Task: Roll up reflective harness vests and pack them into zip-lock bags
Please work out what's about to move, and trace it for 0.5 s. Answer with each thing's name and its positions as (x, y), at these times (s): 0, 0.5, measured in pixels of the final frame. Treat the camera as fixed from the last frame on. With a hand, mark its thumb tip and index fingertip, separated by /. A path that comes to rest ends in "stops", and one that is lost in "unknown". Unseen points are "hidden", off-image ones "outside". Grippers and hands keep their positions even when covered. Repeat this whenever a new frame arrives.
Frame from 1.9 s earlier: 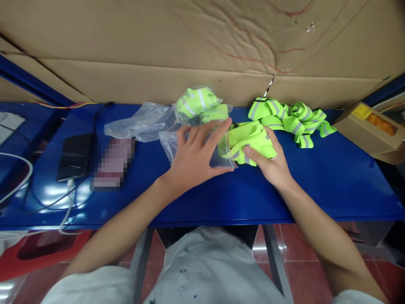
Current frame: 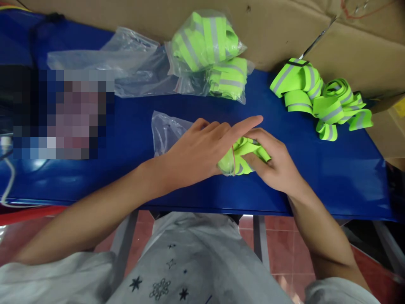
rolled neon yellow reflective vest: (242, 155) (231, 163)
left hand: (232, 154)/(257, 120) (227, 175)/(254, 120)
right hand: (242, 154)/(236, 141) (233, 170)/(222, 154)

